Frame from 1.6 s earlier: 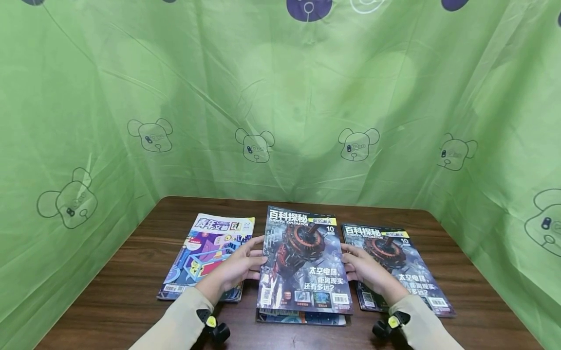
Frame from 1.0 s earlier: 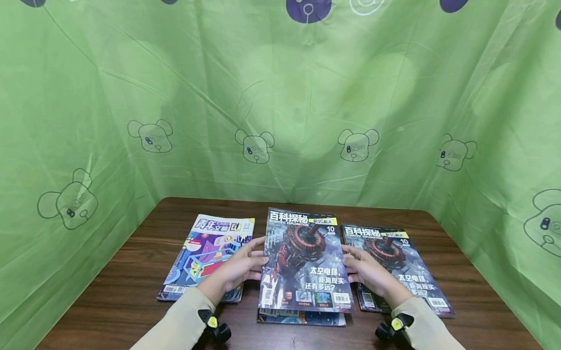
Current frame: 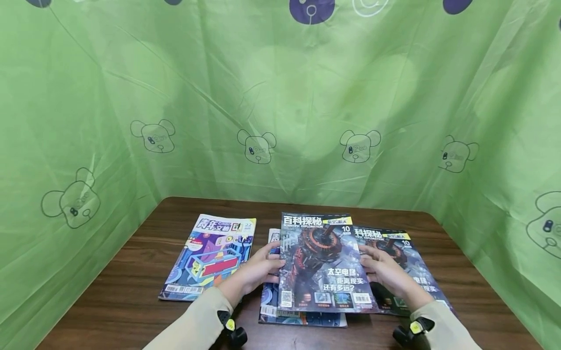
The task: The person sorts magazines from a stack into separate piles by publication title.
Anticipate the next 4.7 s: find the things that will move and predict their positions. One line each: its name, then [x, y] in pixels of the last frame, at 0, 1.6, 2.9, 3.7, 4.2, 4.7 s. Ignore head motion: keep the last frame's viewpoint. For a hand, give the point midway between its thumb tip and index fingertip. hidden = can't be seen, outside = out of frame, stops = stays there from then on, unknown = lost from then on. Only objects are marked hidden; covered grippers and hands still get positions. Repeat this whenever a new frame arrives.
dark science magazine with red space elevator cover: [323, 262] [371, 263] [395, 266] [394, 268] stops
left hand: [281, 253] [329, 260] [352, 267] [356, 270] stops
right hand: [359, 254] [406, 258] [429, 258] [435, 261] stops

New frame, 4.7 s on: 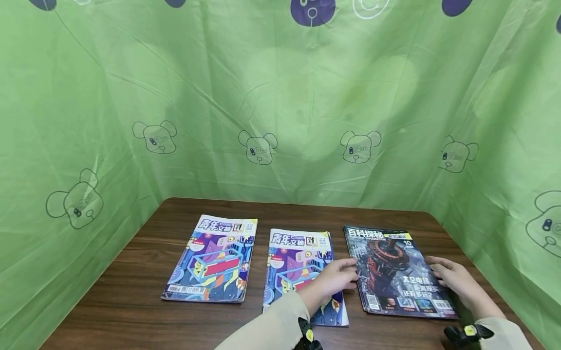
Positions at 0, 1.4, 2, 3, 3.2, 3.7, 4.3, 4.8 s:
left hand: [358, 271] [352, 266] [339, 259] [298, 248] [290, 248] [274, 247] [263, 252] [264, 257]
right hand: [433, 263] [432, 254] [405, 251] [357, 248] [351, 250] [343, 254] [341, 256] [340, 259]

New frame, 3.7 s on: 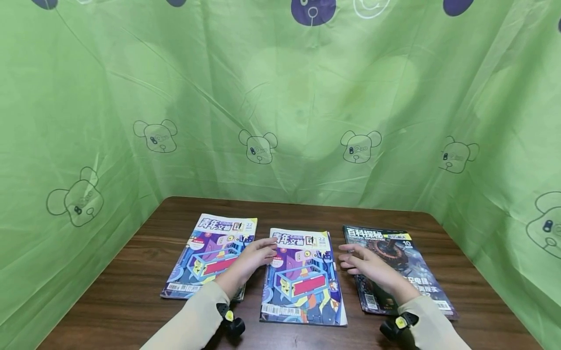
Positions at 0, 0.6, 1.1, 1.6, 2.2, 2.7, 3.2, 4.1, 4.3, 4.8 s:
colorful purple illustrated magazine: [302, 274] [302, 274] [303, 273] [303, 271] [304, 266] [304, 264] [304, 261] [301, 257] [296, 255] [277, 253]
left hand: [273, 246] [262, 251] [263, 256] [274, 262] [274, 256] [274, 253] [272, 251] [268, 245] [263, 243] [243, 241]
right hand: [342, 253] [340, 256] [339, 259] [339, 259] [340, 257] [340, 257] [334, 259] [330, 258] [325, 257] [305, 256]

